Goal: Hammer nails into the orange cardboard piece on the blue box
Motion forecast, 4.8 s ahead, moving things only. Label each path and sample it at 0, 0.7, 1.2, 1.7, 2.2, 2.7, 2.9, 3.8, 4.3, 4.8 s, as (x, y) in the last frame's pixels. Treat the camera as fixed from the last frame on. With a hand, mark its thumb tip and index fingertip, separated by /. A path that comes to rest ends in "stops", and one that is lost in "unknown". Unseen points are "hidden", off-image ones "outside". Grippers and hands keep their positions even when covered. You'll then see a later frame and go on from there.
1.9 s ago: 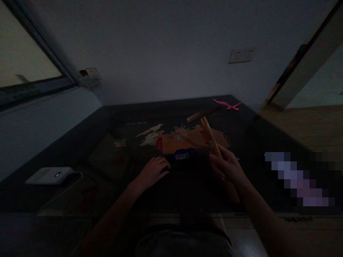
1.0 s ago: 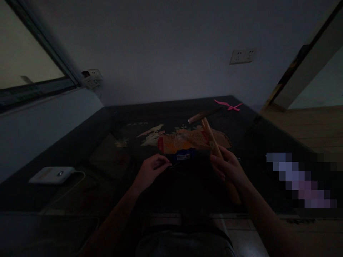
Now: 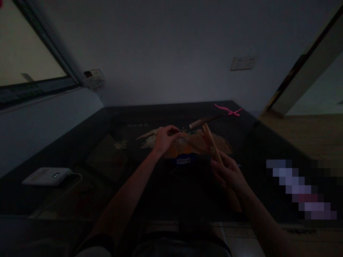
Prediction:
wooden-handled hammer: (215, 151) (213, 152) (214, 146) (211, 146) (210, 143) (210, 147) (210, 150) (209, 147) (208, 152) (211, 158)
small metal nail: (180, 133) (181, 137) (179, 139) (180, 139) stops
left hand: (181, 133)/(179, 133) (181, 138)/(180, 136) (180, 140)/(180, 137) (180, 141)/(179, 135) stops
right hand: (210, 161)/(208, 152) (208, 161)/(206, 153) (208, 154)/(204, 142) (205, 155)/(198, 148) (204, 154)/(197, 146) (204, 158)/(197, 149) (205, 161)/(197, 152) (204, 159)/(197, 149) (205, 160)/(198, 151) (207, 166)/(204, 156)

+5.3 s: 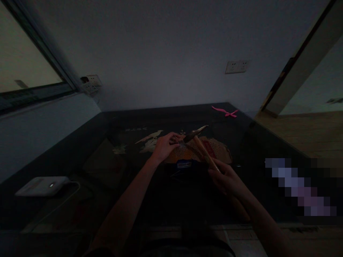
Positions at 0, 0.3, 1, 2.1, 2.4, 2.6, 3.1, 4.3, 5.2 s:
wooden-handled hammer: (211, 162) (211, 162) (220, 156) (220, 157) (219, 158) (219, 159) (218, 158) (214, 152) (213, 150)
small metal nail: hidden hidden hidden (181, 179) (179, 152) (182, 136) (183, 141) (181, 142) (181, 144)
left hand: (179, 145)/(180, 138) (180, 146)/(180, 140) (179, 181)/(182, 180) (177, 180)/(179, 180) (179, 153)/(180, 152) (181, 137)/(181, 136) (183, 142)/(182, 141) (182, 145)/(182, 139) (183, 146)/(181, 135)
right hand: (207, 170)/(204, 160) (208, 170)/(204, 160) (217, 167)/(213, 157) (216, 168)/(212, 157) (215, 168)/(211, 157) (215, 167)/(211, 158) (214, 168)/(211, 158) (207, 160)/(201, 151) (208, 161)/(199, 153)

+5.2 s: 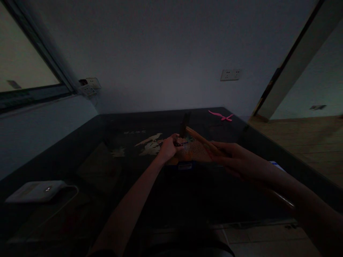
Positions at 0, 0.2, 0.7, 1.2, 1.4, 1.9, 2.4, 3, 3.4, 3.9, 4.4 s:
wooden-handled hammer: (214, 150) (211, 154) (213, 153) (215, 152) (213, 157) (217, 157) stops
small metal nail: hidden hidden hidden hidden hidden hidden hidden hidden (184, 179) (183, 137) (186, 141)
left hand: (183, 148)/(182, 137) (183, 147)/(182, 138) (183, 147)/(182, 138) (183, 147)/(182, 139) (182, 147)/(182, 139) (185, 146)/(186, 140) (178, 148)/(180, 146) (179, 184)/(179, 182) (180, 183)/(184, 181) (182, 138)/(182, 137) (185, 142)/(186, 141)
right hand: (210, 160)/(201, 152) (210, 162)/(201, 154) (210, 163)/(201, 155) (211, 163)/(203, 155) (210, 165)/(203, 157) (214, 166)/(208, 156) stops

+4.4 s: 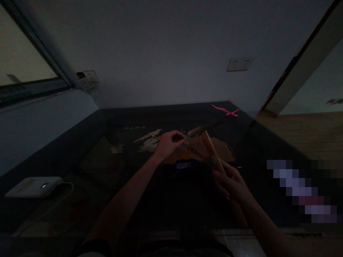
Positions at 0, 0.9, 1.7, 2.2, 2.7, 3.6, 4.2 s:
wooden-handled hammer: (217, 161) (224, 153) (220, 152) (221, 152) (216, 157) (214, 159) (214, 156)
right hand: (213, 170)/(208, 159) (217, 164)/(210, 145) (214, 163)/(205, 151) (215, 164)/(205, 150) (215, 168)/(204, 158) (212, 169)/(203, 158) (209, 167)/(204, 154)

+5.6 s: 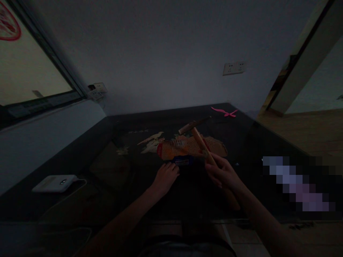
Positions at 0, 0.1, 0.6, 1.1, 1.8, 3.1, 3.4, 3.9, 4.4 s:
wooden-handled hammer: (208, 154) (208, 154) (209, 154) (209, 153) (208, 154) (208, 150) (212, 144) (209, 149) (208, 153)
small metal nail: hidden hidden (175, 148) (182, 137) (183, 139) (182, 141) (183, 141) (182, 142) hidden
left hand: (178, 174)/(177, 172) (178, 175)/(178, 174) (174, 150)/(175, 148) (183, 138)/(183, 137) (183, 139)/(183, 139) (183, 143)/(184, 141) (183, 143)/(184, 141) (183, 143)/(183, 140) (184, 143)/(184, 138)
right hand: (205, 165)/(200, 152) (205, 165)/(200, 153) (204, 163)/(201, 152) (204, 162)/(201, 151) (204, 162)/(200, 152) (205, 159)/(197, 151) (206, 155)/(199, 145) (206, 159)/(198, 154) (205, 161)/(197, 155)

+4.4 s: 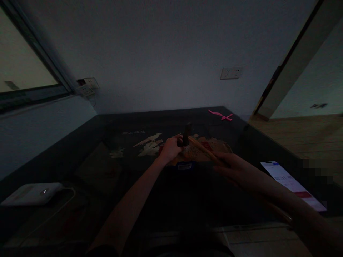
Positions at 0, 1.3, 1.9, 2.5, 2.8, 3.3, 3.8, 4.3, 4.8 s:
small metal nail: hidden hidden hidden hidden (187, 183) (184, 137) (185, 142) stops
left hand: (186, 146)/(186, 141) (184, 146)/(184, 138) (186, 156)/(187, 156) (174, 177)/(176, 178) (181, 186)/(187, 184) (185, 137)/(185, 137) (186, 142)/(187, 141) (186, 145)/(187, 143) (187, 146)/(186, 143)
right hand: (213, 167)/(204, 160) (211, 163)/(205, 152) (214, 165)/(208, 155) (213, 166)/(207, 154) (212, 166)/(207, 157) (211, 165)/(205, 154) stops

